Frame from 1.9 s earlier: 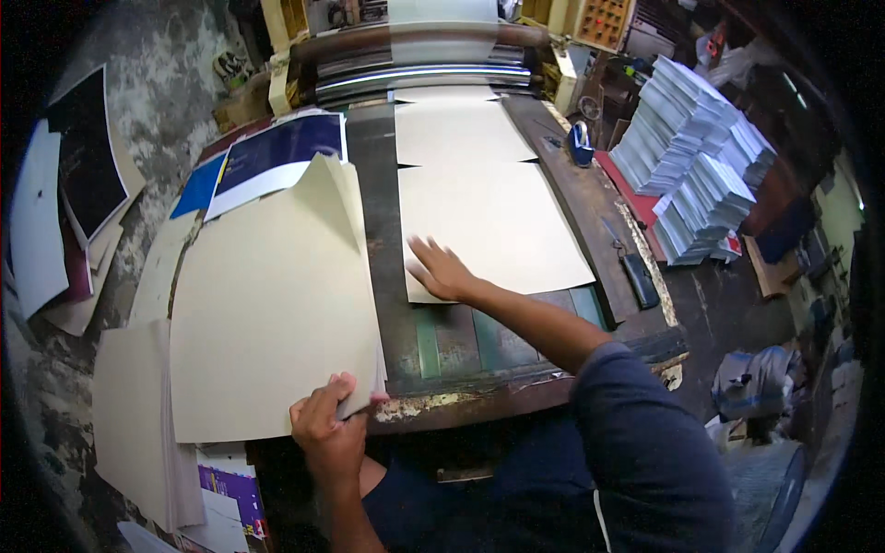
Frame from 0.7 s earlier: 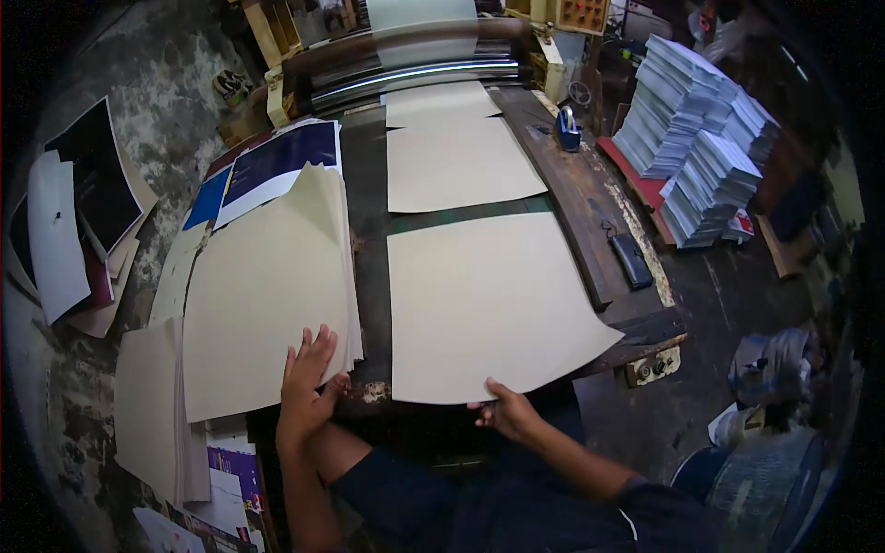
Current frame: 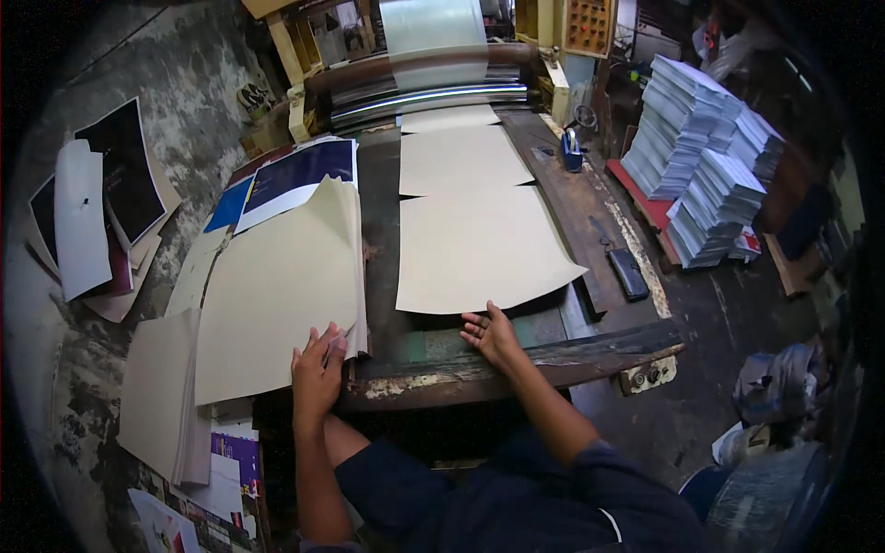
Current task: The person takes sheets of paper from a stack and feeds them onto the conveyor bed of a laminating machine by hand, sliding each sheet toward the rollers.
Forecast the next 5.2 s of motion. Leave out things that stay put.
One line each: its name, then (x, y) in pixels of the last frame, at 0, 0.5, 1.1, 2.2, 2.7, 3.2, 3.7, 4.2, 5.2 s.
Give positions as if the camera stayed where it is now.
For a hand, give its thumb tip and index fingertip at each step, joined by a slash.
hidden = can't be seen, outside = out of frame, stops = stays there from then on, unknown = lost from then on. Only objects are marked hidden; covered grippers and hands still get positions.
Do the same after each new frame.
cream paper sheet: (477, 249) (440, 118) stops
cream paper sheet: (281, 294) (278, 301) (277, 311) (480, 281) (474, 226) (435, 122) stops
cream paper sheet: hidden hidden hidden (285, 287) (277, 286) (423, 261) (494, 318) (480, 263) (429, 133)
cream paper sheet: hidden hidden hidden hidden hidden (286, 270) (286, 270) (297, 267) (463, 292)
left hand: (341, 340)/(338, 332) (294, 327)/(299, 324) (344, 346)/(342, 335) (342, 362)/(337, 342) (328, 355)/(323, 348) (385, 402)/(404, 379) (344, 361)/(334, 340) (337, 358)/(328, 347) (373, 382)/(355, 341)
right hand: (490, 302)/(474, 308) (514, 364)/(515, 349) (518, 361)/(520, 349) (481, 346)/(467, 355) (481, 271)/(461, 281) (475, 324)/(467, 323) (491, 399)/(478, 408) (490, 322)/(472, 334) (496, 363)/(488, 370)

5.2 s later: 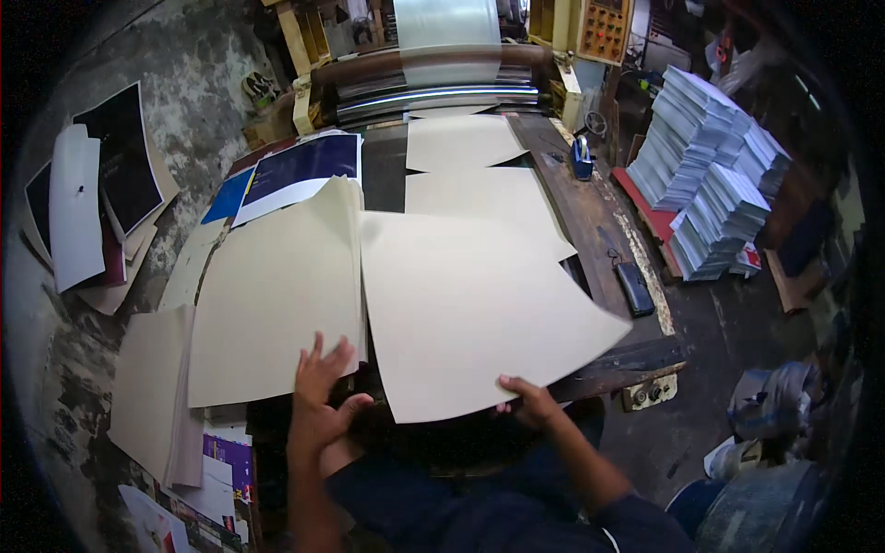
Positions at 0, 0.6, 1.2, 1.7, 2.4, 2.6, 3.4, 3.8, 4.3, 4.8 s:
cream paper sheet: (477, 311) (495, 333) (490, 282) (461, 114) stops
cream paper sheet: (277, 297) (274, 294) (276, 295) (297, 293) (497, 367) (498, 362) (484, 288) (525, 238) (525, 238) (471, 208)
cream paper sheet: hidden hidden hidden hidden (281, 298) (281, 298) (261, 298) (411, 297) (494, 368) (501, 354)
left hand: (375, 398)/(355, 354) (316, 350)/(321, 348) (338, 353)/(333, 350) (338, 368)/(341, 364) (342, 340)/(327, 311) (355, 371)/(336, 331) (277, 351)/(302, 353) (402, 425)/(400, 427) (382, 384)/(346, 322) (405, 216)/(380, 227)
right hand: (501, 378)/(491, 383) (502, 407)/(487, 413) (501, 344)/(487, 350) (509, 335)/(497, 325) (501, 439)/(491, 447) (500, 438)/(489, 446) (517, 368)/(511, 362) (526, 364)/(505, 351) (511, 442)/(501, 447) (502, 450)/(487, 457)

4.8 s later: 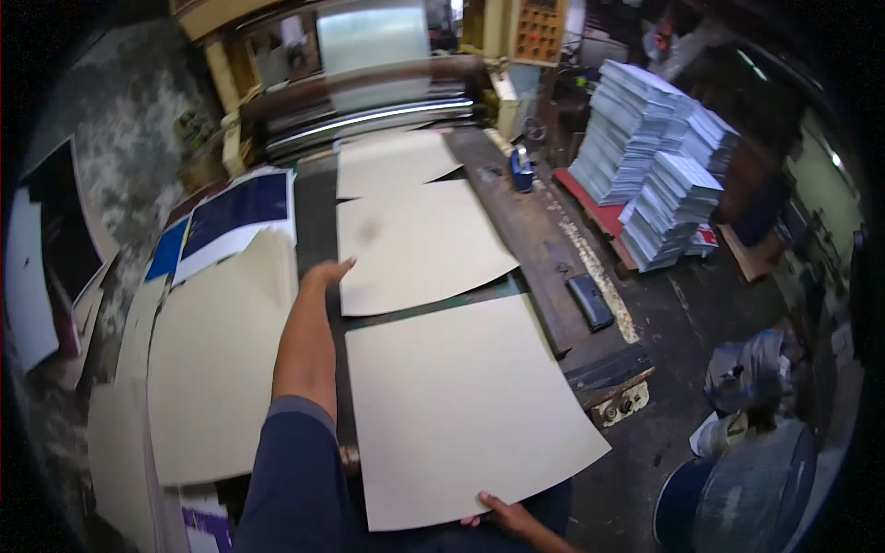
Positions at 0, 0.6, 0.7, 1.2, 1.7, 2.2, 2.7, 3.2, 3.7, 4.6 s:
cream paper sheet: (422, 246) (430, 208) (391, 187) (391, 187) (391, 187) (391, 187) (391, 187) hidden hidden hidden
cream paper sheet: (463, 408) (460, 337) (462, 323) (432, 296) (402, 285) stops
cream paper sheet: (219, 359) (219, 359) (219, 359) (236, 363) (241, 359) (411, 375) (465, 406) (446, 359) (446, 291) (389, 148)
left hand: (357, 259)/(334, 270) (359, 203)/(336, 194) (346, 205)/(324, 189) (306, 439)/(283, 398) (258, 467)/(268, 457) outside outside outside outside (223, 427)/(242, 419)
right hand: (482, 490)/(468, 496) (483, 430)/(462, 442) (483, 415)/(462, 429) (471, 357)/(452, 369) (467, 365)/(459, 358) (481, 446)/(470, 451) (480, 484)/(463, 493) (467, 399)/(455, 408) (460, 347)/(446, 354) (434, 316)/(426, 317)

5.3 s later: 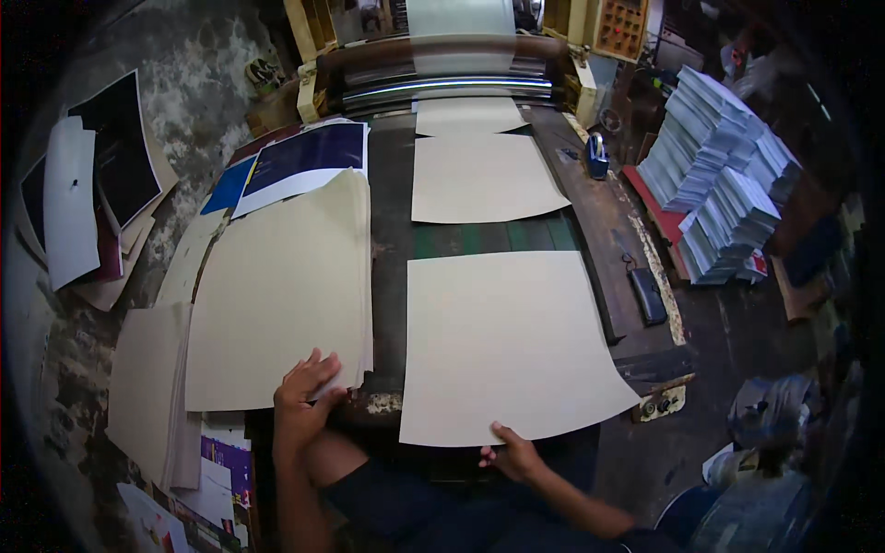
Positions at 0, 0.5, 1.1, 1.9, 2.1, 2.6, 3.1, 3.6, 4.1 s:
cream paper sheet: (505, 346) (499, 266) (464, 165) stops
cream paper sheet: (281, 297) (270, 295) (487, 333) (499, 327) (494, 309) (514, 281) (514, 281) (488, 221) (488, 196)
cream paper sheet: hidden hidden (278, 299) (244, 316) (243, 323) (319, 291) (512, 363) (524, 388) (510, 346)
left hand: (348, 389)/(336, 363) (260, 361)/(284, 360) (377, 412)/(358, 373) (333, 348)/(332, 351) (344, 358)/(338, 350) (351, 401)/(363, 394) (445, 382)/(428, 353) (420, 238)/(402, 248) (434, 178)/(399, 162)
right hand: (496, 423)/(484, 427) (498, 320)/(483, 330) (515, 418)/(503, 423) (547, 395)/(525, 402) (541, 380)/(524, 386) (541, 371)/(531, 355) (529, 428)/(521, 434) (514, 476)/(502, 479) (510, 427)/(494, 431)

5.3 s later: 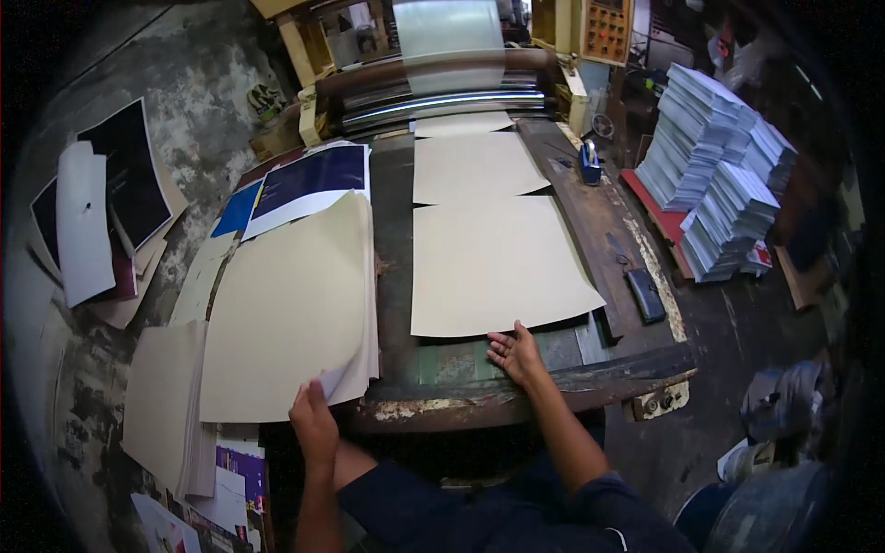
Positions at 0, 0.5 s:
cream paper sheet: (498, 263) (500, 206)
cream paper sheet: (286, 311) (431, 310)
left hand: (318, 380)/(326, 374) (421, 438)/(424, 420)
right hand: (520, 322)/(504, 327) (523, 369)/(514, 370)

